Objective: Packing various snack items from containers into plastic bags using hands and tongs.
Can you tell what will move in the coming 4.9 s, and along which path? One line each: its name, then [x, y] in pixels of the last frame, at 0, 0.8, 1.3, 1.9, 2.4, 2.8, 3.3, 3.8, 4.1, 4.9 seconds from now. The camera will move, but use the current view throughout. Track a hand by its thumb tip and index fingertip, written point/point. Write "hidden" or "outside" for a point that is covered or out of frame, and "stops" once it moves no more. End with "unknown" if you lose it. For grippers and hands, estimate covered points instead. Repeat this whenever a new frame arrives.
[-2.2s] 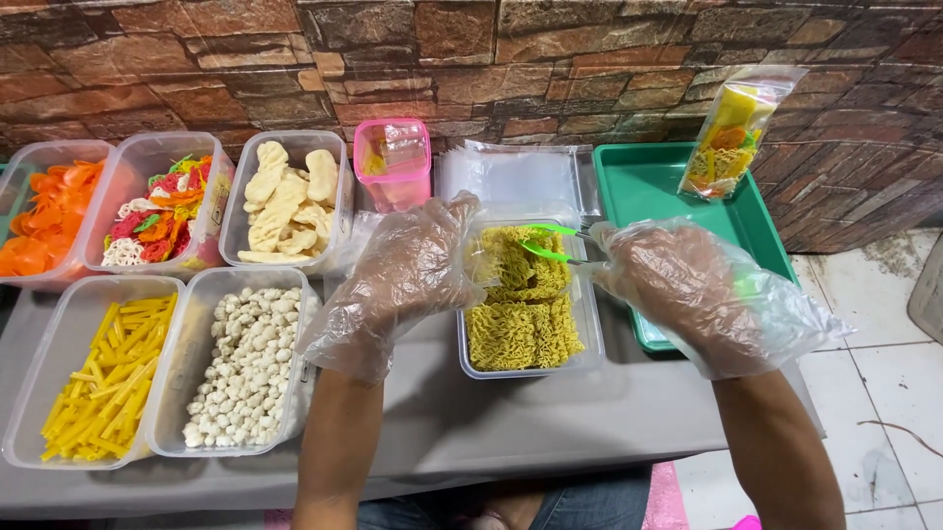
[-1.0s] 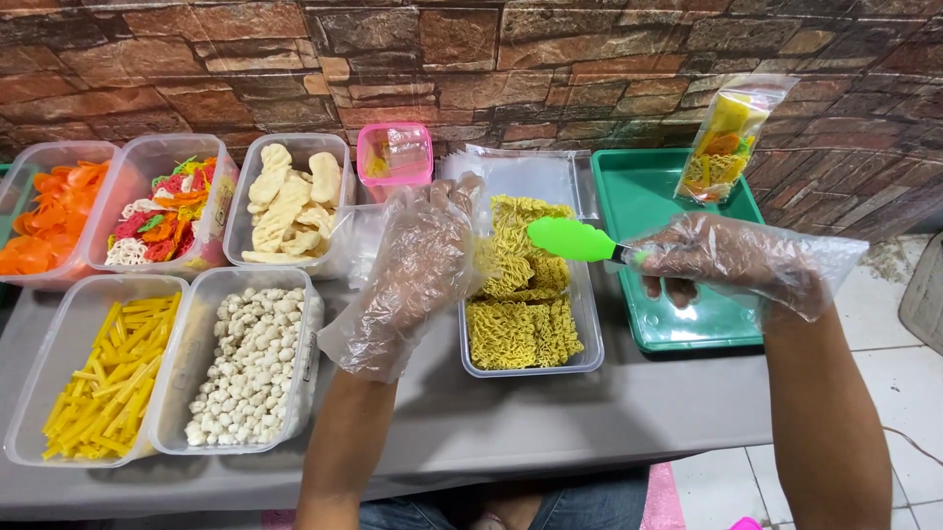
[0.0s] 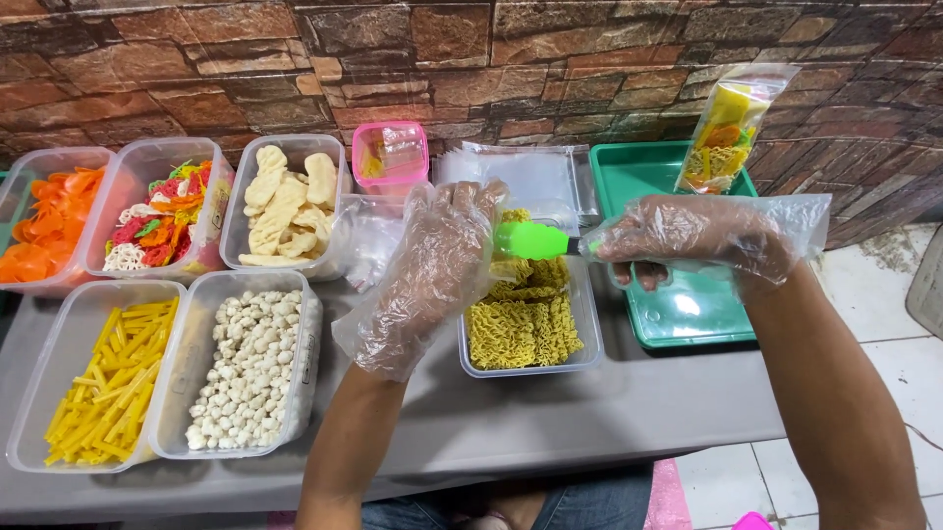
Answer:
green tongs: [582, 246] [536, 245] [642, 213] [675, 222] [671, 257] [662, 264] [665, 272] stops
clear zip pouch: [405, 236] [400, 243] [447, 213] [449, 201] [458, 205] [457, 206] [436, 180] [414, 163] [410, 160] [454, 168]
small dried noodle piece: [508, 222] [404, 243] hidden hidden hidden hidden hidden hidden hidden hidden
clear tub of dried noodles: [528, 299] [528, 299] [528, 299] [528, 299] [528, 299] [528, 299] [528, 299] [517, 307] [505, 334] [506, 336]
left hand: [498, 281]/[491, 213] [518, 241]/[483, 177] [476, 272]/[458, 150] [486, 245]/[457, 149] [488, 255]/[458, 158] [499, 239]/[470, 167] [491, 221]/[430, 130] [483, 189]/[393, 105] [482, 172]/[374, 95] [508, 184]/[439, 132]
right hand: [591, 251]/[622, 283] [556, 248]/[586, 274] [673, 228]/[649, 219] [683, 234]/[692, 263] [641, 264]/[698, 273] [626, 277]/[682, 289] [623, 232]/[648, 223] [553, 259]/[553, 245] [541, 285]/[545, 279] [480, 213]/[480, 206]

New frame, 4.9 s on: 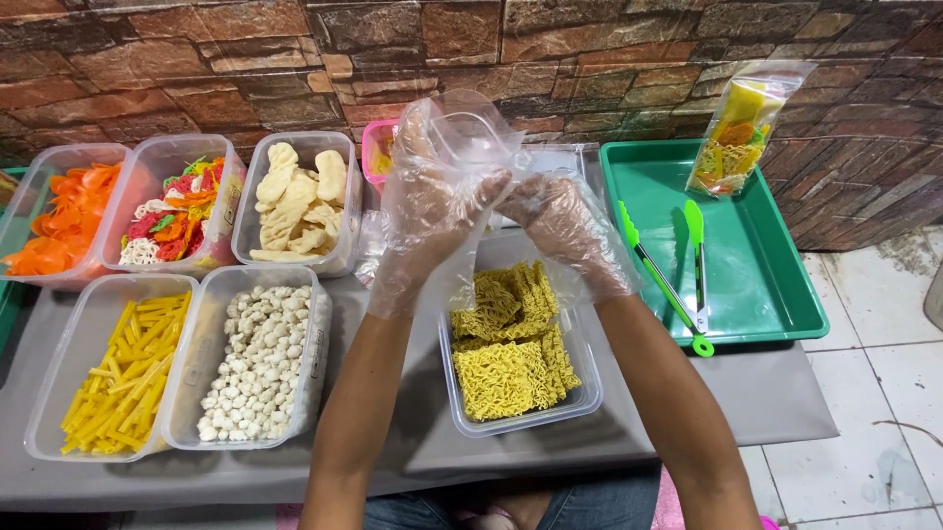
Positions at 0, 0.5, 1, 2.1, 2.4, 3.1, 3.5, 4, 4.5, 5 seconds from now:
clear zip pouch: [466, 165] [507, 168] [509, 185] [512, 194] stops
clear tub of dried noodles: [516, 336] [516, 336] [516, 336] [500, 333] [443, 343] [413, 354] [342, 360] [75, 325] outside outside
left hand: [519, 180]/[452, 129] [479, 180]/[465, 173] [474, 184]/[471, 180] [440, 220]/[448, 226] [453, 217]/[454, 221] [493, 241]/[484, 262] [443, 215]/[423, 229] [114, 153]/[136, 176] outside outside
right hand: [490, 211]/[491, 203] [538, 188]/[540, 176] [530, 212]/[532, 202] [547, 282]/[556, 296] [504, 291]/[512, 308] [485, 279]/[483, 299] [486, 287]/[487, 300] [487, 283]/[492, 294] [481, 286]/[488, 302] [481, 286]/[482, 297]

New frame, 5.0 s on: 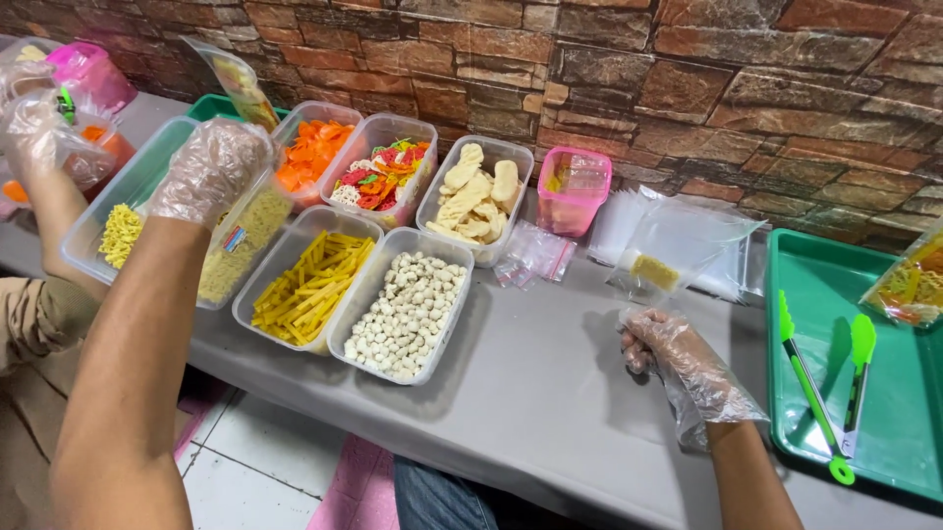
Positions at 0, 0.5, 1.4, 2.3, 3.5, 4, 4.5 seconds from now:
clear tub of dried noodles: [180, 218] [195, 249] [196, 260] [205, 252] stops
clear tub of orange crackers: [312, 152] [312, 152] [312, 152] [307, 142] [340, 112] [499, 223] [577, 313]
left hand: [266, 157]/[260, 171] [295, 187]/[292, 193] [317, 187]/[287, 201] [306, 179]/[298, 178] [359, 190]/[343, 185] [490, 309]/[485, 317] [567, 386]/[593, 395]
right hand: [624, 322]/[620, 332] [620, 320]/[619, 330] [627, 315]/[622, 326] [623, 318]/[623, 329] [617, 325]/[616, 327] [588, 262]/[576, 256] [656, 313]/[651, 304]

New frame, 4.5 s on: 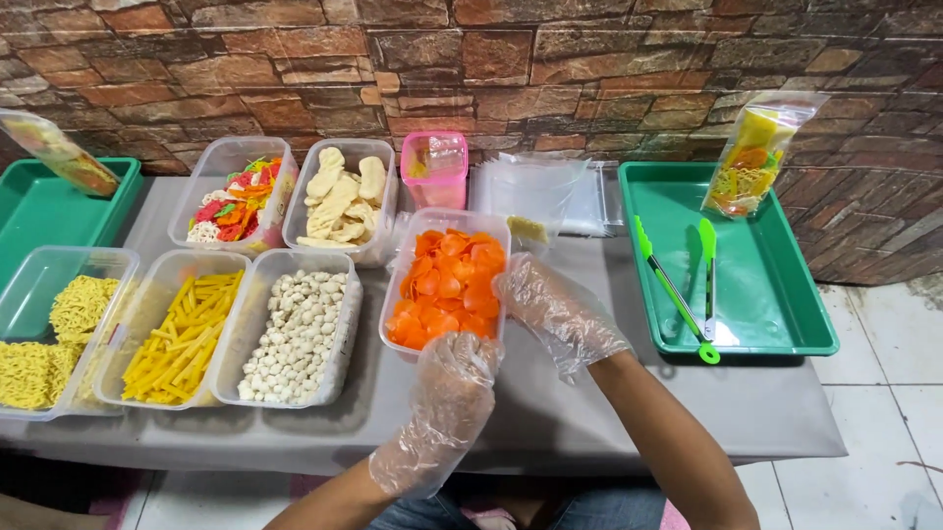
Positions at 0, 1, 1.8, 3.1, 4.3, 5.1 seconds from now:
clear zip pouch: [533, 200] [533, 200] [530, 189] [484, 167] [488, 225] [498, 235]
clear tub of orange crackers: [448, 284] [551, 311] [552, 302] [552, 302] [550, 267] [557, 253]
left hand: [460, 354]/[485, 355] [487, 281]/[487, 278] [481, 216]/[449, 210] [530, 197]/[475, 113] [509, 274]/[492, 195] [517, 289]/[528, 209]
right hand: [520, 265]/[515, 257] [600, 289]/[591, 302] [568, 209]/[566, 186] [537, 217]/[535, 211] [572, 194]/[572, 197] [536, 216]/[538, 207]

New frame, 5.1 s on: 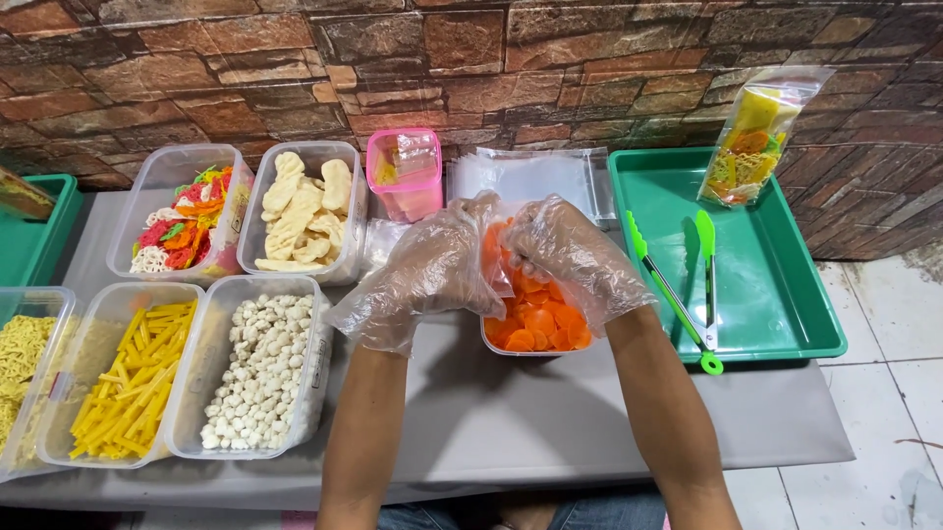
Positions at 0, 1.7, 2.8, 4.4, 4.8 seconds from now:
green tongs: [685, 283] [685, 283] [685, 283] [602, 283] [590, 276]
left hand: [499, 318]/[506, 222] [474, 298]/[467, 247] [447, 280]/[451, 227] [437, 231]/[454, 230] [475, 300]/[468, 238]
right hand: [514, 240]/[516, 225] [594, 242]/[594, 237] [612, 211]/[624, 252] [606, 302]/[652, 295] [581, 292]/[600, 275]

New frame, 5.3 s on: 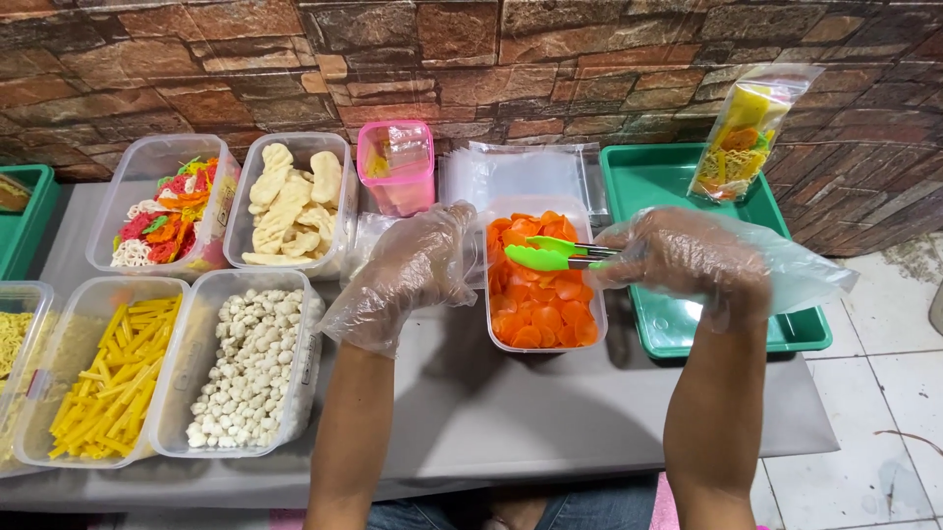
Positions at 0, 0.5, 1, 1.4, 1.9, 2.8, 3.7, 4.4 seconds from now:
green tongs: [592, 258] [588, 247] [560, 246] [546, 250] [532, 252] [602, 207] [600, 203] [601, 193]
clear zip pouch: [466, 253] [465, 250] [467, 248] [469, 248] [468, 248] [452, 216] [453, 234] [435, 245]
round orange cracker: hidden [504, 229] [495, 227] [486, 234] [472, 226] [443, 209] [435, 283] [446, 285]
left hand: [468, 292]/[459, 235] [465, 300]/[462, 213] [493, 292]/[475, 234] [492, 295]/[480, 231] [493, 305]/[489, 226] [496, 230]/[426, 166] [426, 222]/[446, 159] [418, 200]/[401, 210]
right hand: [615, 274]/[593, 270] [586, 267]/[591, 229] [575, 263]/[561, 254] [543, 261]/[548, 254] [523, 277]/[564, 272] [585, 236]/[618, 197] [587, 230]/[626, 210] [579, 220]/[606, 211]

